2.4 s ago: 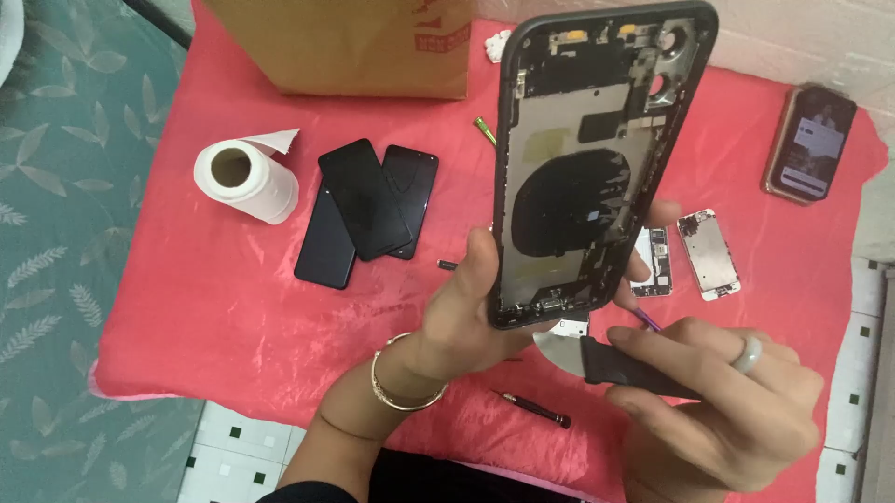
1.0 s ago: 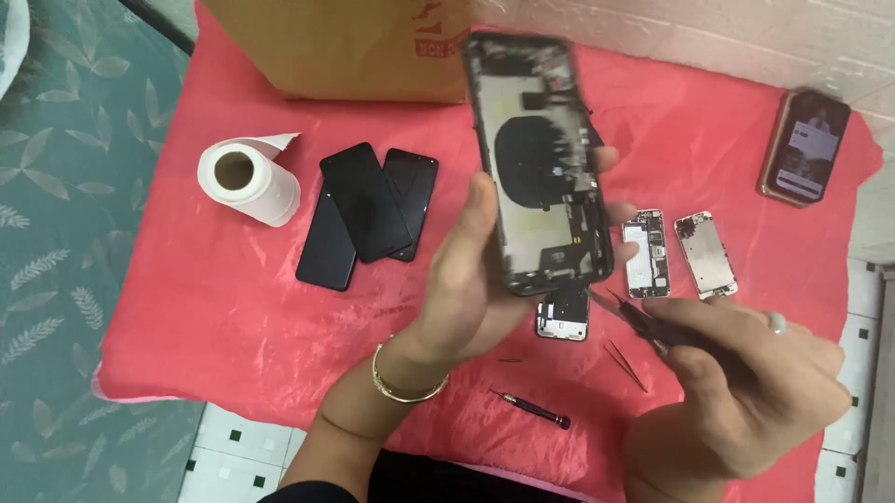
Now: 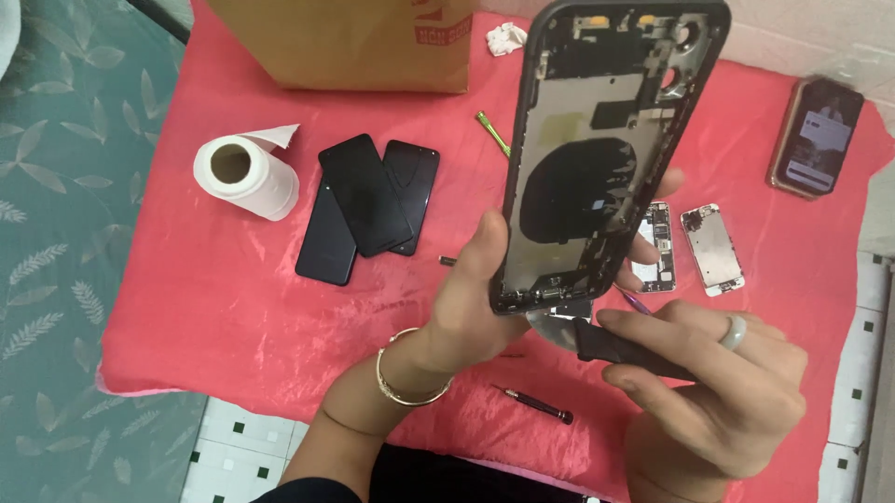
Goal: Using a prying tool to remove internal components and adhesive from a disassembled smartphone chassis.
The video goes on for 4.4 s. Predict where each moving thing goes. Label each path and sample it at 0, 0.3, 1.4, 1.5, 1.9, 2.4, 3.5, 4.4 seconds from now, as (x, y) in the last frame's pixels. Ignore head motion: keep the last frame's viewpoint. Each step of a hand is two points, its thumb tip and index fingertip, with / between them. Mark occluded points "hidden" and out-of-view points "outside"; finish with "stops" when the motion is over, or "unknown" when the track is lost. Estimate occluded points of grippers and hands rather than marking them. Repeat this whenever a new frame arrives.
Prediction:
black smartphone chassis: (594, 168) (605, 170) (578, 162) (583, 164) (595, 169) (608, 180) (623, 179) (618, 182)
left hand: (495, 203)/(645, 188) (498, 216)/(647, 196) (480, 195)/(587, 194) (481, 197)/(589, 198) (487, 202)/(597, 204) (555, 263)/(553, 263) (520, 208)/(576, 280) (505, 208)/(581, 248)

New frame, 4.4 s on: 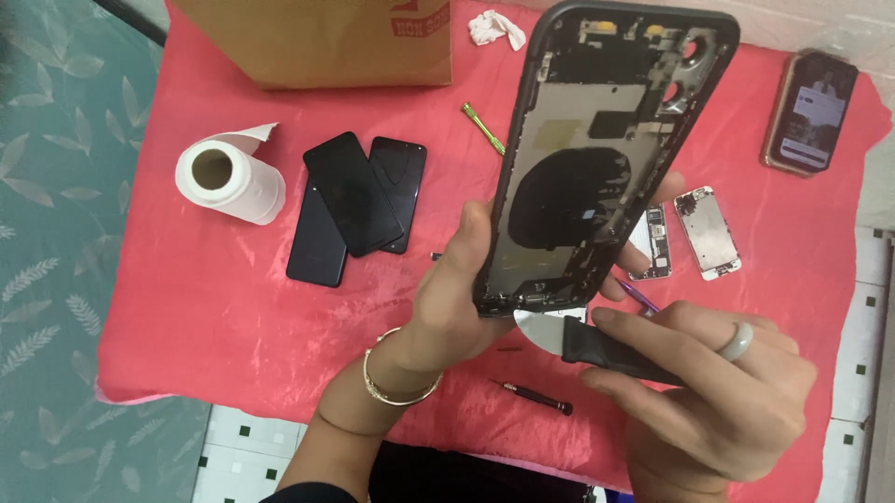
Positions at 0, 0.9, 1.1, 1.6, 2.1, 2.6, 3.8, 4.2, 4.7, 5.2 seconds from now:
black smartphone chassis: (590, 170) (613, 187) (619, 190) (610, 184) (612, 189) (616, 198) (582, 177) (610, 197) (609, 203) (616, 210)
left hand: (477, 203)/(557, 240) (536, 257)/(574, 198) (527, 249)/(626, 212) (488, 221)/(642, 228) (497, 213)/(651, 254) (482, 231)/(614, 224) (476, 208)/(568, 190) (491, 231)/(588, 187) (477, 239)/(577, 196) (470, 247)/(579, 202)
right hand: (582, 377)/(614, 317) (591, 376)/(607, 320) (592, 366)/(610, 322) (581, 372)/(614, 315) (588, 377)/(609, 323) (580, 376)/(614, 317) (615, 383)/(625, 327) (614, 378)/(623, 320) (603, 381)/(630, 318) (597, 384)/(624, 319)

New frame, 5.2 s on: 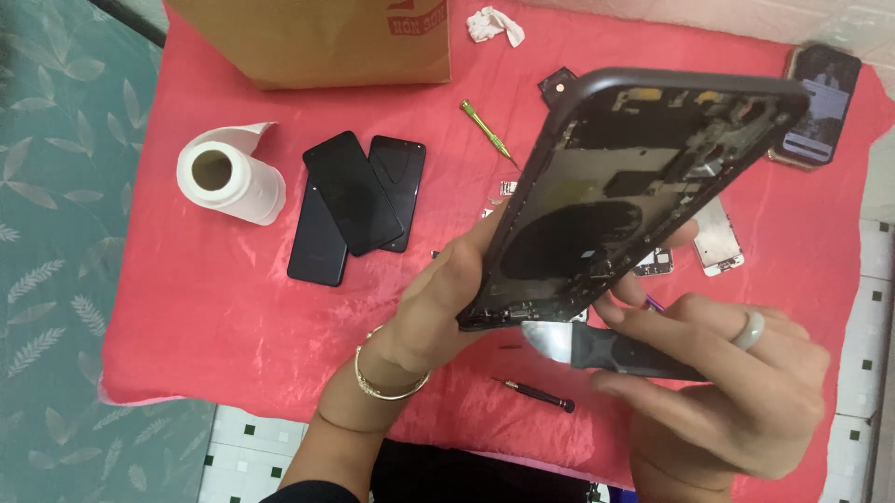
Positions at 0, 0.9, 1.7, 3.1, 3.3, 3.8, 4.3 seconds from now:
black smartphone chassis: (613, 207) (697, 276) (604, 192) (539, 165) (526, 167) (521, 207) (524, 226)
black-handled metal prying tool: (608, 351) (613, 353) (620, 351) (654, 333) (657, 327) (642, 341) (650, 326)
left hand: (466, 245)/(577, 199) (516, 320)/(649, 260) (489, 222)/(644, 193) (465, 177)/(589, 125) (443, 153)/(582, 114) (442, 176)/(593, 148) (442, 185)/(589, 132)
right hand: (596, 381)/(623, 316) (619, 378)/(630, 325) (622, 375)/(628, 323) (677, 356)/(675, 300) (683, 343)/(684, 293) (657, 359)/(654, 308) (682, 339)/(643, 301)

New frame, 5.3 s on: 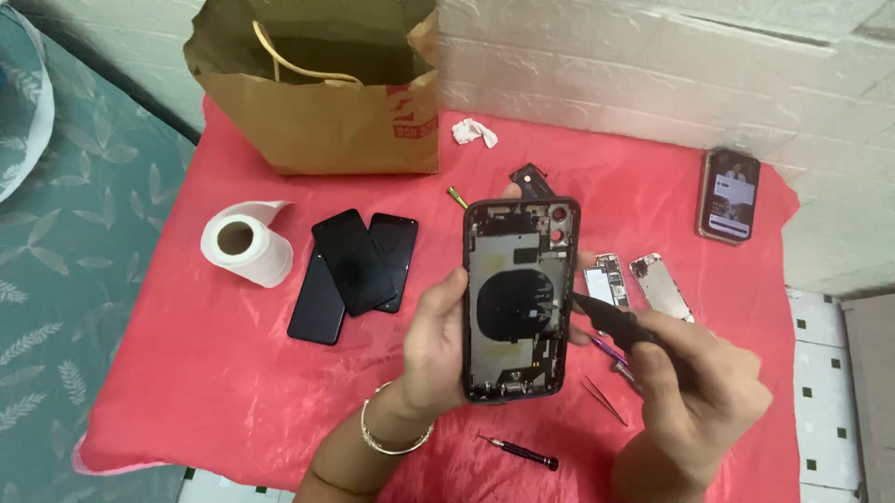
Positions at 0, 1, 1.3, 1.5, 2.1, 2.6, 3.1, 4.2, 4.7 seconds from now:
black smartphone chassis: (519, 300) (509, 318) (513, 319) (516, 319) (518, 312) (523, 312) (537, 324) (515, 307) (517, 307)
black-handled metal prying tool: (629, 331) (616, 327) (599, 334) (586, 333) (608, 338) (589, 330) (594, 333) (623, 323) (629, 314)
left hand: (466, 257)/(559, 226) (456, 252)/(505, 245) (460, 255)/(511, 242) (465, 266)/(515, 247) (463, 267)/(510, 249) (472, 269)/(525, 247) (490, 273)/(553, 259) (459, 227)/(535, 203) (463, 228)/(543, 211)
right hand: (646, 338)/(640, 316) (627, 331)/(633, 298) (611, 344)/(619, 313) (600, 336)/(598, 308) (626, 340)/(625, 318) (602, 335)/(601, 311) (608, 342)/(633, 318) (639, 344)/(658, 311) (641, 328)/(657, 293)

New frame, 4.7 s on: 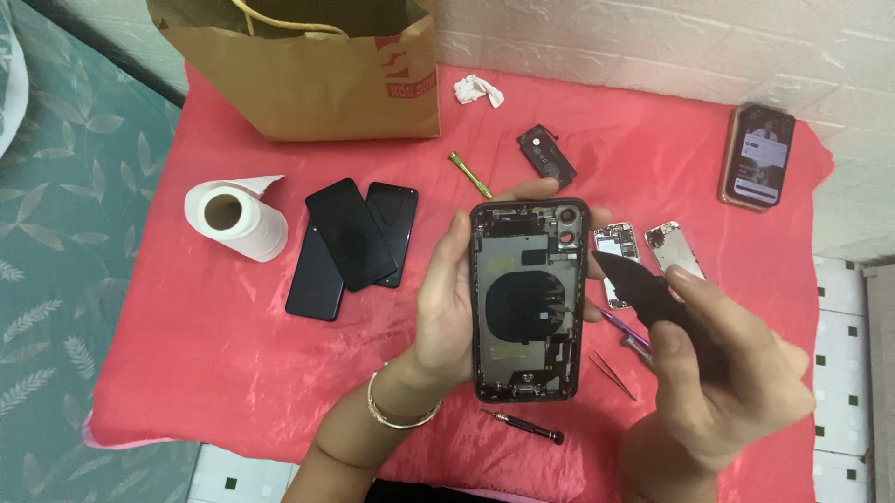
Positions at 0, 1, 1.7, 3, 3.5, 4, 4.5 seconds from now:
black smartphone chassis: (527, 300) (531, 315) (529, 325) (535, 333) (548, 335) (555, 335) (562, 338)
black-handled metal prying tool: (654, 305) (670, 301) (673, 301) (645, 307) (634, 311) (629, 314) (609, 310)
left hand: (465, 210)/(559, 189) (466, 227)/(566, 208) (461, 236)/(560, 214) (467, 268)/(539, 223) (487, 295)/(536, 226) (486, 321)/(533, 227) (490, 325)/(536, 228)
right hand: (668, 321)/(688, 281) (690, 318)/(710, 281) (689, 316)/(709, 279) (659, 314)/(667, 288) (630, 313)/(639, 282) (628, 318)/(636, 289) (624, 321)/(632, 287)

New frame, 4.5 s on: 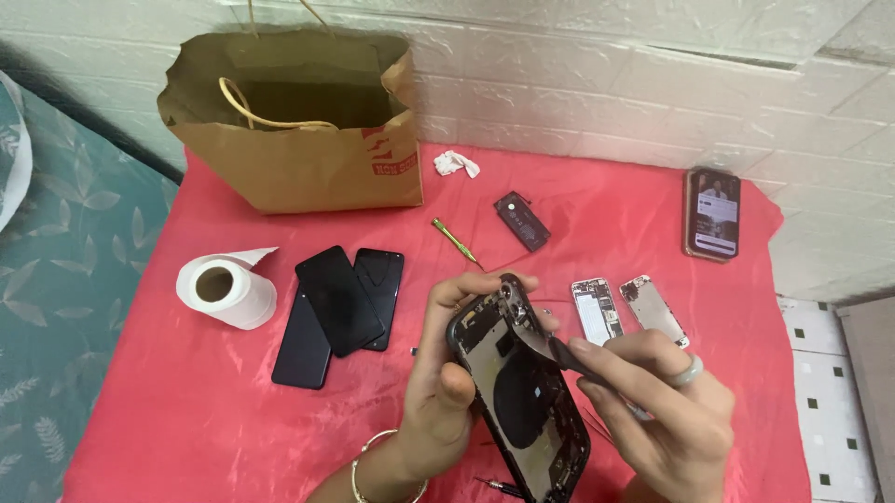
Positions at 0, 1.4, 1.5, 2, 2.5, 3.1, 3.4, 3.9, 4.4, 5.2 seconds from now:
black smartphone chassis: (520, 390) (513, 379) (508, 377) (501, 389) (505, 400) (511, 407) (513, 406) (506, 406) (502, 398) (509, 385)
black-handled metal prying tool: (573, 362) (565, 357) (563, 355) (565, 359) (569, 364) (577, 376) (576, 376) (579, 385) (585, 383) (596, 377)
left hand: (454, 381)/(498, 292) (438, 352)/(487, 278) (433, 344)/(484, 279) (424, 347)/(484, 284) (438, 374)/(491, 298) (440, 399)/(496, 310) (442, 393)/(496, 310) (428, 376)/(496, 304) (445, 394)/(495, 308) (483, 416)/(503, 314)
right hand: (588, 372)/(590, 340) (576, 362)/(575, 335) (575, 363)/(574, 335) (578, 366)/(578, 338) (581, 370)/(584, 344) (586, 402)/(592, 350) (577, 398)/(594, 348) (572, 405)/(593, 356) (583, 408)/(599, 356) (618, 403)/(602, 351)

